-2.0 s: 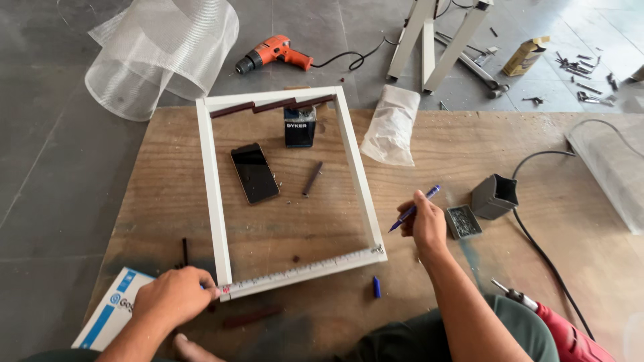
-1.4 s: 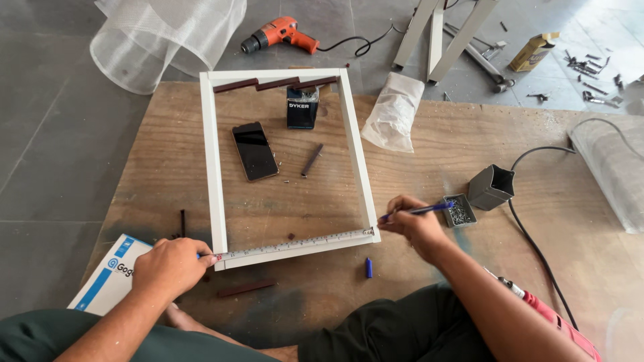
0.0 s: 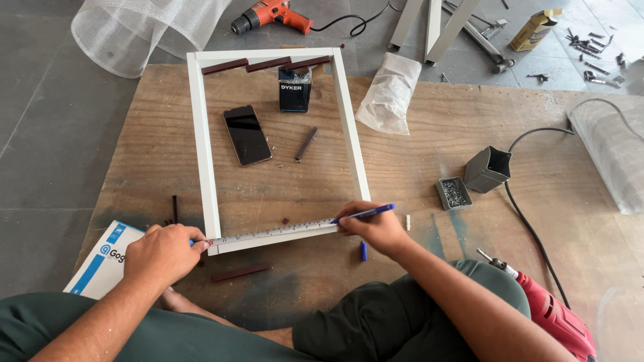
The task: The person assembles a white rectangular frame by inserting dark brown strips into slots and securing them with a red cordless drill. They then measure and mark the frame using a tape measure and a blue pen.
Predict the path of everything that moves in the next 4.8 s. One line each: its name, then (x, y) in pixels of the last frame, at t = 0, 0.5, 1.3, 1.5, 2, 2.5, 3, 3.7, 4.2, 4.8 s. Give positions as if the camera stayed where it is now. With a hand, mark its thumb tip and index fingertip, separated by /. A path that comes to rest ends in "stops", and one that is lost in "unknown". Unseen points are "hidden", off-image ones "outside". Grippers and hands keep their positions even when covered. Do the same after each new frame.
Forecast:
blue pen: (363, 214) (359, 218) (399, 213) (396, 217) (402, 210) (395, 210) (394, 209) (396, 209) (396, 209) (391, 210)
right hand: (343, 221)/(338, 217) (342, 228)/(339, 221) (383, 222)/(377, 215) (380, 227)/(376, 220) (379, 216)/(379, 209) (376, 218)/(375, 211) (377, 218)/(376, 211) (377, 219)/(375, 211) (377, 219)/(375, 211) (370, 220)/(370, 215)

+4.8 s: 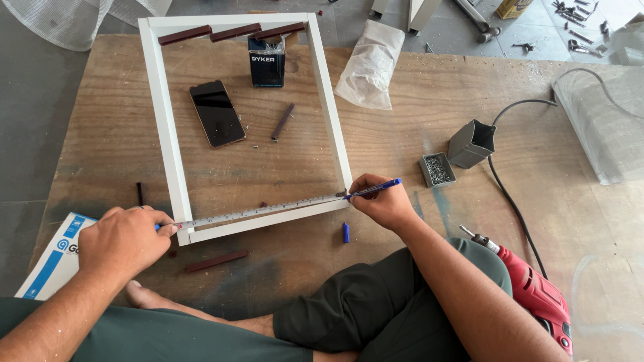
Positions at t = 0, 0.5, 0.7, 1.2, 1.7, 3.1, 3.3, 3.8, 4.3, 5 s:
blue pen: (372, 189) (370, 189) (370, 189) (370, 189) (367, 188) (325, 200) (325, 201) (280, 212) stops
right hand: (351, 200)/(352, 195) (350, 200)/(351, 194) (351, 200)/(351, 194) (351, 201)/(351, 196) (344, 198)/(345, 190) (310, 210)/(308, 202) (310, 211)/(308, 204) (264, 220)/(259, 213) stops

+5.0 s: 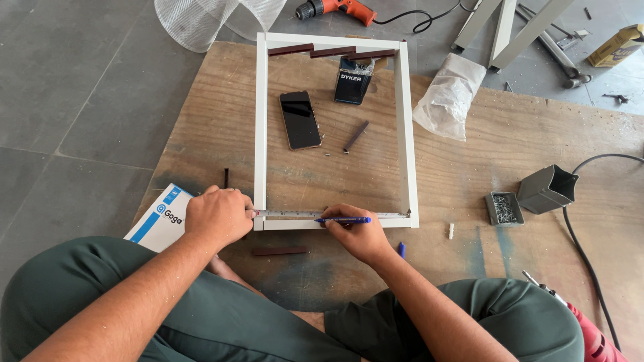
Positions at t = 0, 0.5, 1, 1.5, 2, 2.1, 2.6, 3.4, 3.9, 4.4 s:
blue tape measure: (249, 211) (248, 212) (188, 195) (183, 190) (181, 191) stops
blue pen: (343, 220) (357, 217) (499, 210) (466, 206) (412, 243) (413, 242) (475, 219) (412, 207) (408, 202) (464, 226)
blue pen cap: (401, 249) (401, 249) (401, 249) (401, 249) (404, 247) (405, 246) (408, 244) (368, 199) (374, 197) (478, 245)
left hand: (251, 215)/(248, 211) (251, 214)/(248, 211) (200, 167)/(206, 165) (190, 169)/(188, 172) (203, 167)/(184, 150) (212, 162)/(196, 143) (382, 250)/(393, 241) (355, 193)/(365, 203) (374, 197)/(382, 197) (255, 160)/(230, 145)
right hand: (328, 223)/(324, 217) (338, 218)/(333, 211) (489, 191)/(485, 178) (459, 196)/(455, 187) (402, 250)/(423, 231) (405, 251)/(425, 230) (465, 210)/(453, 209) (411, 202)/(406, 201) (406, 196)/(398, 197) (404, 217)/(413, 197)

